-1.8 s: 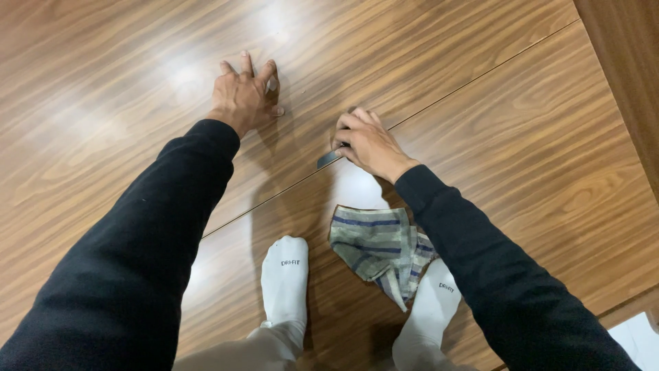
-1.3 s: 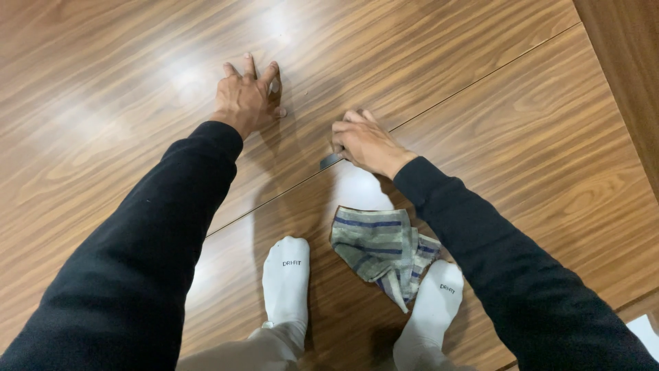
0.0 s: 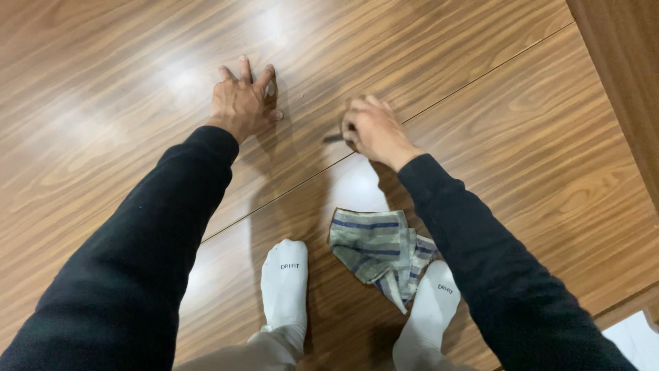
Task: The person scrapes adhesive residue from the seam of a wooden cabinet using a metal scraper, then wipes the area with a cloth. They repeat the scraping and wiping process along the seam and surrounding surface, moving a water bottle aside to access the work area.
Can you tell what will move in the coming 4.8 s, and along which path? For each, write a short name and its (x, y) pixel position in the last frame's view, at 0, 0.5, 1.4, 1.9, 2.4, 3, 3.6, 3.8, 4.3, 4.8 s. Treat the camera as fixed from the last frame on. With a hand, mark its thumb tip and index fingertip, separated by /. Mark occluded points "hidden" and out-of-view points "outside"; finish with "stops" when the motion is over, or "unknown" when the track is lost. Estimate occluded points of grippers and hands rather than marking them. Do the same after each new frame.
flat metal scraper blade: (339, 137) (439, 107) (411, 112) (412, 112) (385, 130) (358, 148) (297, 182) (288, 188) (271, 198) (251, 210)
left hand: (283, 114)/(271, 64) (280, 116)/(273, 65) (279, 123)/(272, 66) (247, 145)/(243, 98) (170, 201)/(156, 163) (174, 200)/(156, 166) (176, 201)/(155, 166) (175, 202)/(155, 168) (155, 195)/(153, 177) (136, 206)/(126, 190)
right hand: (346, 134)/(350, 134) (442, 107)/(444, 103) (422, 114)/(424, 118) (420, 115)/(421, 117) (395, 134)/(394, 136) (367, 154)/(366, 156) (301, 186)/(306, 189) (292, 192)/(297, 196) (276, 205)/(279, 210) (257, 216)/(260, 222)

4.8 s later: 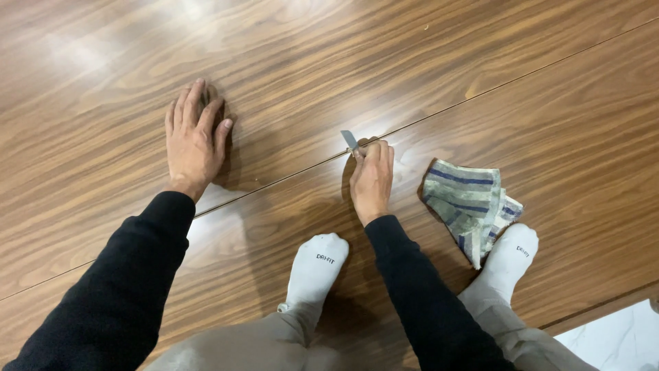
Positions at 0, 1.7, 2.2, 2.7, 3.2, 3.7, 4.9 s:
flat metal scraper blade: (352, 143) (389, 123) (386, 134) (370, 147) (381, 143) (360, 127) (354, 139)
right hand: (358, 151)/(360, 157) (391, 131)/(411, 126) (392, 148)/(399, 141) (383, 157)/(387, 155) (397, 150)/(391, 130) (362, 135)/(365, 133) (359, 142)/(359, 143)

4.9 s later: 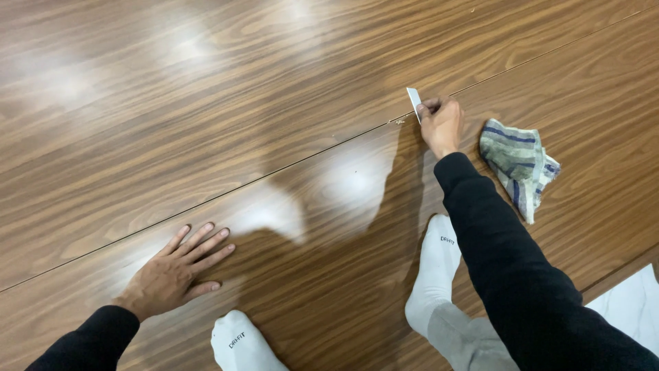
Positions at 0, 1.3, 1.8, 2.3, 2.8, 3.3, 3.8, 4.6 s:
flat metal scraper blade: (417, 104) (350, 133) (345, 134) (324, 142) (300, 153) (256, 174) (192, 198) (240, 180)
left hand: (220, 287)/(234, 245) (219, 287)/(231, 248) (219, 286)/(230, 247) (217, 286)/(229, 249) (100, 326)/(85, 283) (71, 326)/(26, 307) (85, 322)/(49, 304) outside
right hand: (422, 106)/(421, 108) (356, 137)/(358, 136) (350, 140)/(353, 139) (329, 149)/(332, 147) (310, 159)/(309, 159) (268, 182)/(265, 181) (200, 205)/(201, 205) (249, 186)/(248, 185)

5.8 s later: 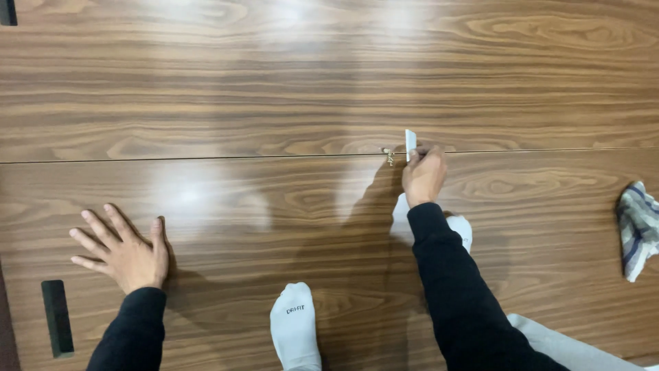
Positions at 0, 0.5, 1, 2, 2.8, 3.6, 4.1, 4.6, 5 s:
flat metal scraper blade: (411, 145) (389, 147) (389, 146) (346, 151) (330, 148) (298, 150) (320, 151) (307, 151) (324, 158)
left hand: (160, 219)/(106, 206) (160, 215)/(107, 203) (156, 215)/(105, 202) (143, 229)/(108, 208) stops
right hand: (414, 153)/(415, 153) (399, 156)/(399, 153) (389, 157)/(389, 153) (353, 158)/(355, 158) (331, 155)/(335, 157) (307, 156)/(307, 157) (324, 158)/(328, 159) (311, 156)/(315, 157) (328, 158)/(332, 160)

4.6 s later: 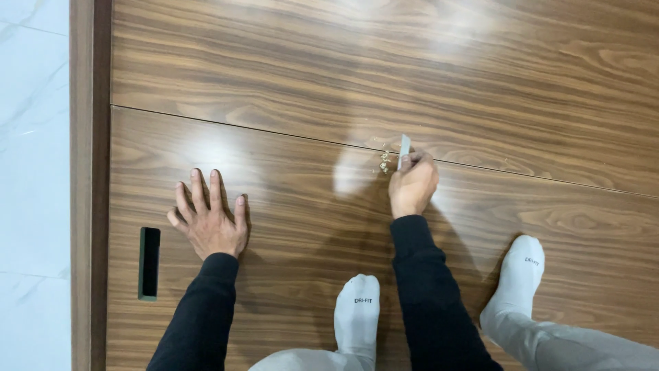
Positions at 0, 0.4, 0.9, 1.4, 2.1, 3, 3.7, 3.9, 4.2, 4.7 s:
flat metal scraper blade: (404, 151) (415, 161) (425, 158) (440, 164) (362, 145) (242, 120) (257, 108) (252, 118) (239, 118) (228, 126)
left hand: (240, 198)/(216, 172) (241, 198)/(216, 172) (241, 197)/(217, 171) (241, 197)/(217, 171) (240, 197)/(215, 171) (235, 198)/(208, 172) (233, 197)/(204, 173) stops
right hand: (408, 157)/(410, 159) (419, 161)/(423, 164) (428, 159)/(429, 161) (444, 164)/(445, 166) (369, 148)/(372, 149) (245, 130)/(250, 128) (262, 110)/(266, 109) (257, 113)/(264, 113) (243, 119)/(252, 118) (231, 130)/(238, 126)

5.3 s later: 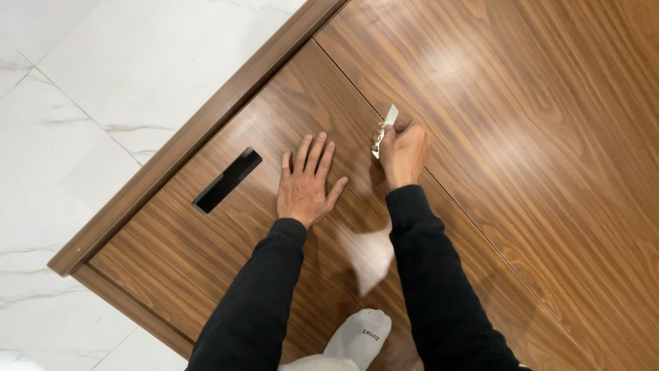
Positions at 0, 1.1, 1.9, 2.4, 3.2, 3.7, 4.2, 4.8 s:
flat metal scraper blade: (385, 130) (334, 62) (327, 66) (321, 59) (261, 132) (225, 181) (228, 180) (242, 142)
left hand: (347, 179)/(334, 142) (348, 176)/(331, 140) (348, 177)/(331, 142) (347, 177)/(330, 140) (351, 195)/(342, 182) (345, 190)/(329, 190) (353, 181)/(333, 178) (354, 191)/(328, 186)
right hand: (388, 126)/(392, 130) (340, 59)/(341, 69) (335, 62)/(336, 64) (326, 55)/(328, 60) (269, 129)/(268, 125) (230, 176)/(231, 172) (223, 174)/(228, 169) (242, 136)/(245, 132)

